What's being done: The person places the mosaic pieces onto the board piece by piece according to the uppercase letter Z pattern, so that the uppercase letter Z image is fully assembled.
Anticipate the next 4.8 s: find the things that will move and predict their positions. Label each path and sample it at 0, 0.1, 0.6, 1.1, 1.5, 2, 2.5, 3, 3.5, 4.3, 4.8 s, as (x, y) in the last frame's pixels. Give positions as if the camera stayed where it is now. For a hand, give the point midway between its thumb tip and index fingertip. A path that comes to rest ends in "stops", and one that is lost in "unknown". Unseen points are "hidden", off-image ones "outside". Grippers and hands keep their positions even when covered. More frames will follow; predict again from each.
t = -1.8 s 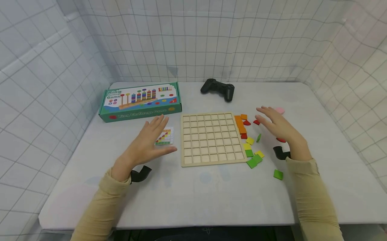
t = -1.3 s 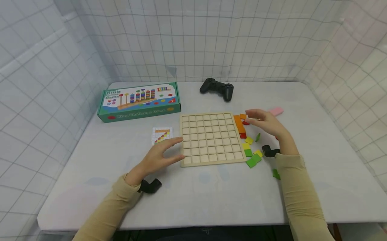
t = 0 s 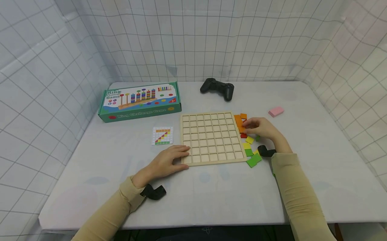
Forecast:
orange square tile: (242, 129) (242, 129) (248, 126) (242, 117) (216, 115) (196, 124) (194, 126) stops
right hand: (238, 128) (238, 129) (240, 127) (237, 116) (210, 113) (190, 121) (188, 124) (187, 124) (202, 112) (230, 110) (233, 115)

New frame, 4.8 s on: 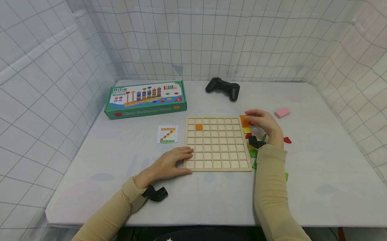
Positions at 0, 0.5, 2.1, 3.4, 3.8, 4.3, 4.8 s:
orange square tile: (246, 125) (246, 125) (246, 121) (209, 120) (206, 125) stops
right hand: (239, 115) (240, 117) (239, 122) (205, 118) (203, 122) (202, 122) (212, 112)

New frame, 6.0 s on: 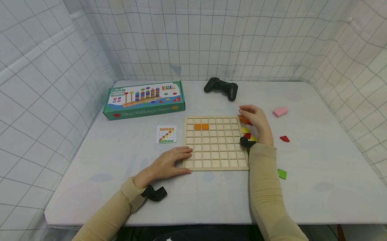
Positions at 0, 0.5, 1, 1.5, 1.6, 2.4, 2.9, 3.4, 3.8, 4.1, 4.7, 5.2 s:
orange square tile: (244, 120) (244, 120) (244, 120) (244, 120) (244, 120) (245, 119) (240, 114) (220, 116) (213, 123) (212, 126) stops
right hand: (233, 109) (237, 111) (238, 113) (238, 115) (238, 116) (237, 119) (234, 113) (216, 113) (208, 120) (208, 122) (214, 114) (232, 103)

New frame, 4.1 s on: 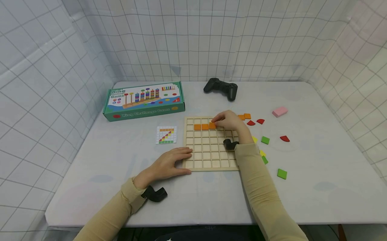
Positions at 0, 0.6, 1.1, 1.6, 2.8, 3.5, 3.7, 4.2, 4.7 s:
right hand: (208, 123) (213, 114) (232, 103) (237, 105) (240, 111) (240, 113) (240, 114) stops

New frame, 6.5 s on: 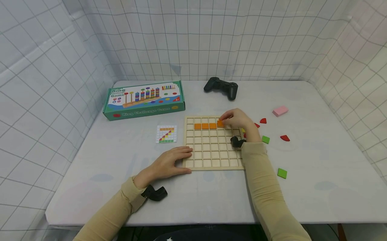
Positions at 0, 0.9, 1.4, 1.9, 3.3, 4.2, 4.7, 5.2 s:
orange square tile: (242, 117) (242, 117) (242, 117) (242, 117) (243, 116) (240, 117) (231, 121) (228, 125)
right hand: (216, 121) (225, 111) (234, 108) (235, 110) (236, 116) (235, 114) (226, 117) (223, 122)

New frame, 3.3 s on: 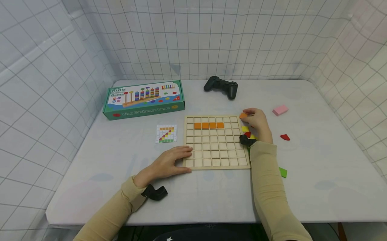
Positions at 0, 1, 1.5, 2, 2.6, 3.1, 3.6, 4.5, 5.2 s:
orange square tile: (243, 116) (240, 117) (231, 120) (228, 125) stops
right hand: (236, 115) (235, 113) (226, 117) (223, 121) (224, 119) (227, 113) (236, 119) (239, 124) (239, 127)

